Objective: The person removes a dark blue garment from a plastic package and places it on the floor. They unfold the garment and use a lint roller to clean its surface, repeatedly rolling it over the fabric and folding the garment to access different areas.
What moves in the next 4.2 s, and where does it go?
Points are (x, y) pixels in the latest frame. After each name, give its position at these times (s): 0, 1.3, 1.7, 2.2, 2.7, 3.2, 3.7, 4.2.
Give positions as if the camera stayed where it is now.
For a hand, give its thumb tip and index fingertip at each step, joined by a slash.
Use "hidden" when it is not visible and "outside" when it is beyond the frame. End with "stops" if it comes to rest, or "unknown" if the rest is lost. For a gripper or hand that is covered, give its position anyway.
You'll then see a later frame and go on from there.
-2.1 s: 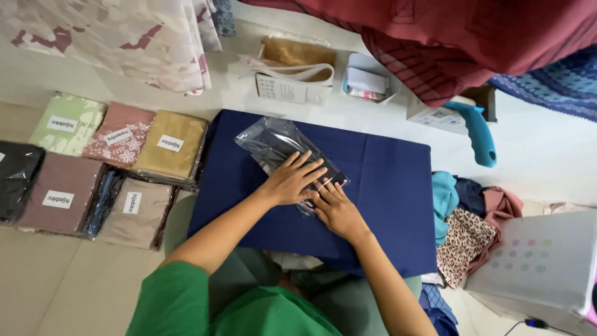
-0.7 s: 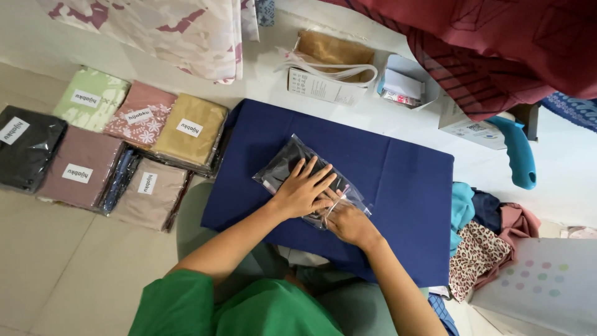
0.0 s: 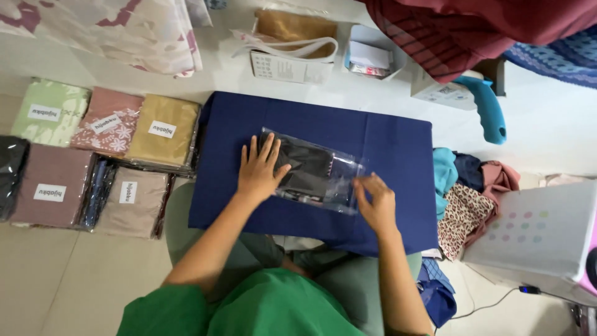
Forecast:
black folded garment in clear plastic bag: (306, 171) (308, 163) (323, 154) (315, 170) stops
white hijabku label card: hidden hidden hidden hidden hidden (400, 90) (384, 178) (353, 162)
left hand: (289, 167)/(279, 142) (280, 141)/(279, 133) (285, 183)/(285, 172) (272, 156)/(269, 151) (262, 151)/(264, 149) (263, 153)/(265, 152) (266, 157)/(266, 156) (309, 168)/(308, 160)
right hand: (354, 183)/(351, 184) (356, 148)/(358, 146) (376, 186)/(380, 188) (377, 132)/(373, 126) (382, 52)/(376, 55) (400, 92)/(406, 90) (389, 179)/(394, 178) (360, 166)/(360, 163)

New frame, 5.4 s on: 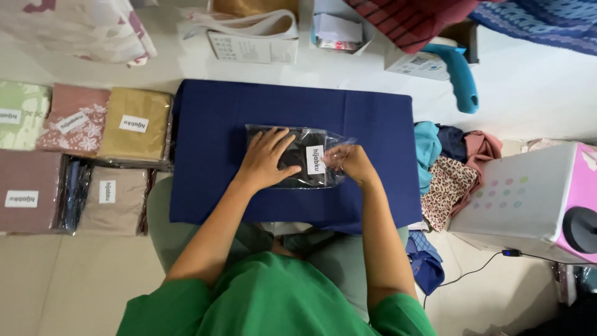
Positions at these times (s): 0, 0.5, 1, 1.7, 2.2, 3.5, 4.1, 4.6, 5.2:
black folded garment in clear plastic bag: (294, 157) (288, 158) (288, 157) (292, 158) (302, 155) (318, 130) (310, 138) stops
white hijabku label card: (315, 160) (302, 158) (303, 158) (296, 158) (297, 154) hidden hidden hidden hidden
left hand: (298, 169)/(293, 137) (300, 174)/(293, 141) (300, 174)/(293, 141) (299, 169)/(293, 141) (298, 166)/(295, 138) (291, 166)/(286, 162) (281, 169)/(278, 168) (277, 159)/(275, 163) (301, 146)/(297, 124)
right hand: (331, 163)/(327, 156) (313, 161)/(311, 156) (312, 159)/(316, 153) (323, 156)/(317, 154) (355, 177)/(362, 166) (343, 166)/(339, 166) (339, 173)/(339, 173) (337, 161)/(336, 164) (336, 164)/(339, 162)

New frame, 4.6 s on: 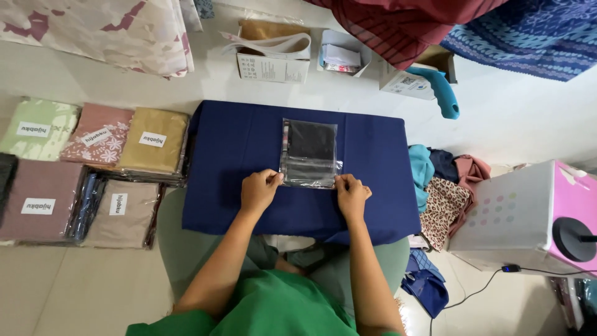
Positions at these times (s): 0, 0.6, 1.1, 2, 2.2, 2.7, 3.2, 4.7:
left hand: (281, 176)/(279, 180) (304, 163)/(301, 142) (318, 153)/(310, 133) (313, 153)/(309, 132) stops
right hand: (336, 178)/(336, 182) (335, 181)/(338, 180) (320, 153)/(327, 137) (315, 151)/(318, 132) (314, 151)/(318, 133) (315, 150)/(317, 133) (315, 150)/(317, 134) (311, 153)/(313, 137)

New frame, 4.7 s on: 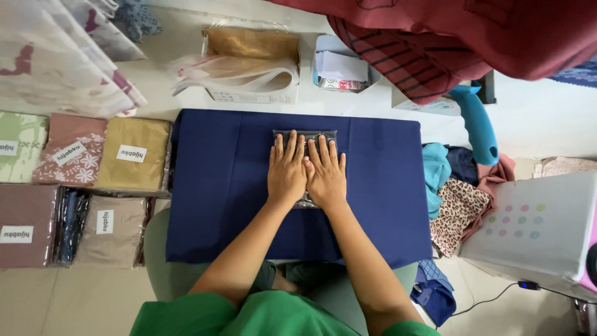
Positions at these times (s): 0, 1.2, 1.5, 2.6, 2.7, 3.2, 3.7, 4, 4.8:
black folded garment in clear plastic bag: (305, 166) (306, 205) (301, 197) (297, 197) (300, 198) (284, 201) (58, 239) (90, 243) (92, 240)
white hijabku label card: hidden (307, 196) (300, 184) (296, 186) (298, 187) (278, 192) (46, 253) (83, 256) (88, 265)
left hand: (306, 160)/(303, 136) (291, 155)/(272, 134) (290, 150)/(271, 135) (297, 183)/(293, 161) (299, 181)/(292, 158) (281, 175)/(278, 163) (79, 232)/(73, 229) (105, 243)/(100, 244) (83, 245)/(57, 265)
right hand: (306, 162)/(309, 142) (343, 167)/(352, 159) (331, 164)/(339, 158) (296, 186)/(305, 164) (300, 186)/(307, 163) (371, 189)/(371, 174) (353, 189)/(352, 180) (344, 194)/(344, 187) (352, 190)/(351, 180)

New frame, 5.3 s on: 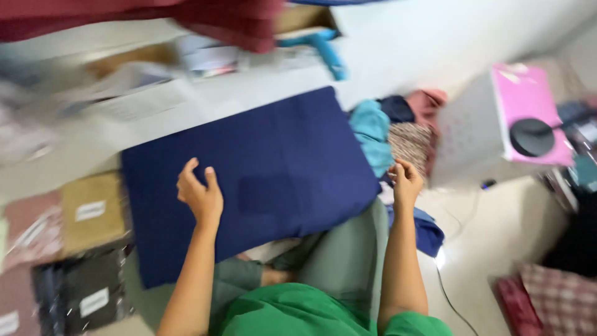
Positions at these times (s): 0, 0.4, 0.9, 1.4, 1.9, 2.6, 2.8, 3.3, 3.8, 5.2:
dark blue satin garment: (396, 109) (396, 109) (396, 109) (396, 109) (456, 138) (385, 188) (322, 178) (232, 224) (230, 203) (295, 163)
leopard print cloth: (409, 146) (409, 146) (413, 144) (413, 136) (412, 182) stops
left hand: (209, 170)/(195, 159) (263, 157)/(257, 145) (257, 154)/(251, 143) (256, 151)/(251, 141) (281, 156)/(276, 146) (333, 147)/(344, 138) (293, 151)/(304, 139) (155, 147)/(164, 131) (67, 193)/(74, 173) (226, 238)/(221, 241)
right hand: (398, 165)/(397, 160) (394, 184)/(402, 178) (394, 180)/(398, 173) (407, 162)/(406, 160) (550, 120)/(559, 114) (418, 173)/(429, 152) (347, 224)/(356, 183) (286, 253)/(281, 255) (366, 171)/(356, 164) (378, 181)/(384, 174)

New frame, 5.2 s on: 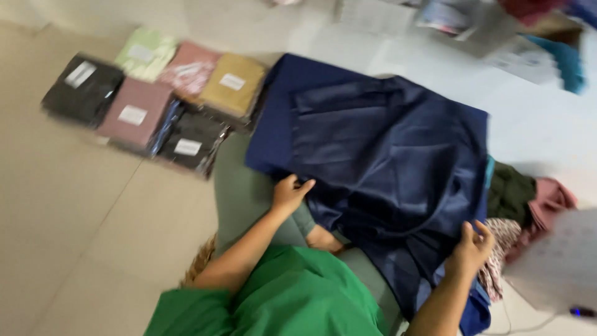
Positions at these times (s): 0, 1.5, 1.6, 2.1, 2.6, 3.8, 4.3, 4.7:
dark blue satin garment: (392, 168) (382, 166) (383, 168) (378, 171) (365, 167) (352, 193) (346, 181) (348, 180)
left hand: (312, 184)/(303, 185) (193, 162)/(190, 147) (193, 160)/(190, 146) (215, 160)/(195, 145) (264, 176)/(256, 175) (244, 163)/(236, 160) (289, 102)/(292, 100) (296, 103)/(292, 78)
right hand: (466, 227)/(475, 224) (462, 238)/(464, 229) (461, 238)/(463, 230) (462, 241)/(464, 232) (463, 250)/(459, 241) (461, 248)/(460, 248) (452, 162)/(469, 147) (460, 188)/(447, 181)

